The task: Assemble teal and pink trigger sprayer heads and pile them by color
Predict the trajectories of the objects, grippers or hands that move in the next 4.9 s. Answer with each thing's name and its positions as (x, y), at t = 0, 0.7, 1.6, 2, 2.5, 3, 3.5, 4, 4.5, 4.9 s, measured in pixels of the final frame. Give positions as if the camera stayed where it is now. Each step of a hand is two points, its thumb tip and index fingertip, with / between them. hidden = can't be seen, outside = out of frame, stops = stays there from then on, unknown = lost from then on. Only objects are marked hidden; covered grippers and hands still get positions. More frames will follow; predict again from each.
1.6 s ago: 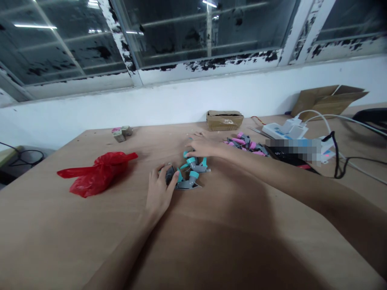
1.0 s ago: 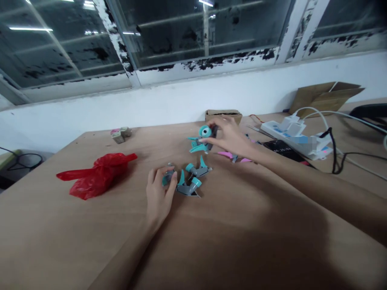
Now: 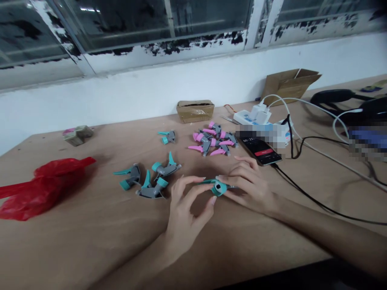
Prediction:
teal and grey trigger sprayer head: (220, 187) (219, 196) (220, 192) (218, 197) (219, 197) (221, 193) (219, 199) (218, 198) (219, 196) (220, 194)
left hand: (209, 199)/(213, 188) (205, 198)/(212, 196) (207, 202)/(217, 191) (202, 195)/(210, 196) (201, 197)/(210, 201) (204, 201)/(217, 195) (201, 196)/(210, 200) (200, 196)/(209, 199) (199, 194)/(208, 195) (208, 197)/(212, 194)
right hand: (222, 187)/(218, 181) (218, 200)/(217, 195) (220, 193)/(220, 191) (218, 200)/(217, 197) (217, 200)/(218, 196) (218, 196)/(220, 192) (217, 203)/(218, 197) (215, 205)/(218, 195) (216, 205)/(217, 193) (218, 202)/(218, 192)

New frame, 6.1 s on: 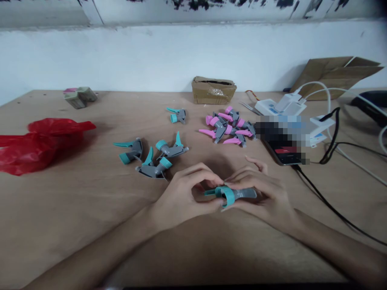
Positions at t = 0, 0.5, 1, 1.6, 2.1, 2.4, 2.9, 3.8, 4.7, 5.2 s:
teal and grey trigger sprayer head: (232, 195) (230, 194) (230, 201) (228, 202) (227, 200) (225, 198) (227, 190) (234, 183) (235, 185) (238, 183)
left hand: (222, 200)/(225, 189) (215, 198)/(225, 187) (220, 208)/(223, 193) (218, 211)/(228, 195) (216, 211)/(226, 191) (214, 208)/(222, 192) (210, 193)/(217, 197) (222, 185)/(221, 191) (220, 193)/(225, 188) (224, 189)/(230, 185)
right hand: (227, 203)/(228, 192) (227, 201)/(227, 190) (228, 206)/(229, 200) (229, 204)/(229, 202) (229, 203)/(228, 198) (228, 200)/(226, 197) (229, 193)/(226, 192) (231, 199)/(230, 179) (230, 201)/(230, 184) (233, 198)/(233, 181)

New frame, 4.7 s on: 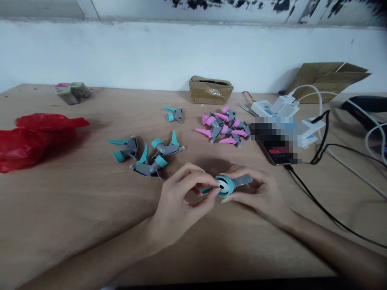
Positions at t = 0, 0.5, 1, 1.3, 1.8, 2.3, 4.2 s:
teal and grey trigger sprayer head: (229, 184) (232, 182) (232, 183) (232, 183) (232, 195) (230, 192) (154, 121)
left hand: (214, 192)/(219, 187) (218, 188)/(224, 184) (219, 188)/(218, 191) (217, 186)/(220, 190) (222, 191)/(226, 192) (219, 187)/(222, 187) (137, 124)/(135, 122)
right hand: (224, 200)/(224, 183) (227, 197)/(227, 180) (226, 196)/(227, 182) (227, 198)/(228, 183) (231, 200)/(226, 189) (229, 197)/(229, 187) (147, 126)/(155, 108)

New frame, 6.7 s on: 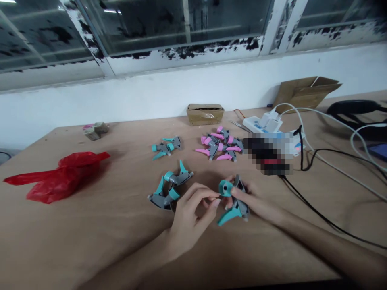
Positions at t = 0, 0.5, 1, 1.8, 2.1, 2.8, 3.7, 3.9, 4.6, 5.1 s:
teal and grey trigger sprayer head: (233, 201) (239, 220) (231, 213) (230, 209) (226, 213) (229, 211) (227, 196) (218, 209) (214, 196) (213, 208)
left hand: (214, 203)/(219, 200) (224, 222)/(230, 208) (215, 212)/(227, 206) (213, 207)/(225, 199) (211, 208)/(222, 204) (210, 207)/(221, 208) (216, 210)/(216, 194) (225, 218)/(219, 195) (219, 211)/(198, 171) (219, 211)/(226, 196)
right hand: (229, 189)/(224, 193) (224, 186)/(223, 205) (225, 190)/(225, 202) (226, 185)/(224, 198) (226, 199)/(220, 203) (226, 217)/(219, 203) (226, 207)/(230, 190) (225, 211)/(223, 194) (226, 197)/(224, 194) (221, 207)/(219, 200)

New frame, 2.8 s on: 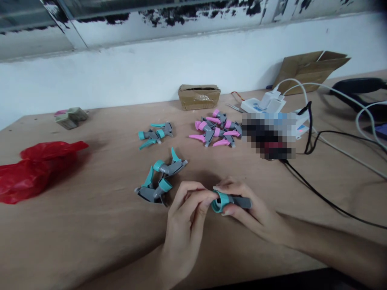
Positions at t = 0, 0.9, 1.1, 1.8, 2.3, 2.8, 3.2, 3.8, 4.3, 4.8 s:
teal and grey trigger sprayer head: (227, 201) (223, 185) (213, 200) (209, 187) (210, 199) (206, 203) (207, 202) (207, 200) (210, 205) (210, 201)
left hand: (205, 200)/(218, 200) (212, 202)/(212, 184) (223, 211)/(216, 185) (216, 204)/(189, 157) (216, 203)/(224, 185) (211, 205)/(217, 191) (214, 206)/(220, 193) (216, 208)/(223, 188) (219, 209)/(228, 189) (218, 206)/(225, 190)
right hand: (225, 210)/(216, 195) (224, 198)/(228, 178) (223, 203)/(220, 184) (224, 187)/(221, 184) (218, 199)/(216, 191) (209, 196)/(200, 187) (214, 201)/(202, 189) (211, 198)/(202, 186) (215, 202)/(207, 189) (216, 196)/(209, 181)

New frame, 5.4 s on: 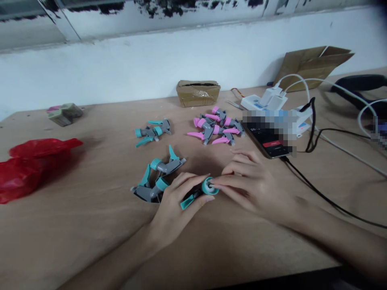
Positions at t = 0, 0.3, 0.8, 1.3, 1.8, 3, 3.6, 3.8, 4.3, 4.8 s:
teal and grey trigger sprayer head: (202, 191) (199, 192) (201, 193) (202, 192) (201, 193) (202, 191) (202, 191) (202, 190) (231, 163) (214, 164)
left hand: (211, 196)/(212, 180) (207, 193)/(209, 177) (209, 193)/(209, 179) (210, 193)/(209, 181) (208, 191)/(210, 180) (209, 192)/(210, 182) (208, 192)/(210, 182) (208, 196)/(210, 179) (203, 198)/(196, 176) (203, 197)/(205, 198)
right hand: (222, 186)/(213, 189) (218, 189)/(206, 190) (217, 180)/(211, 185) (219, 179)/(212, 181) (220, 180)/(210, 186) (221, 182)/(209, 186) (221, 179)/(211, 185) (215, 192)/(212, 171) (226, 177)/(221, 161) (224, 176)/(210, 180)

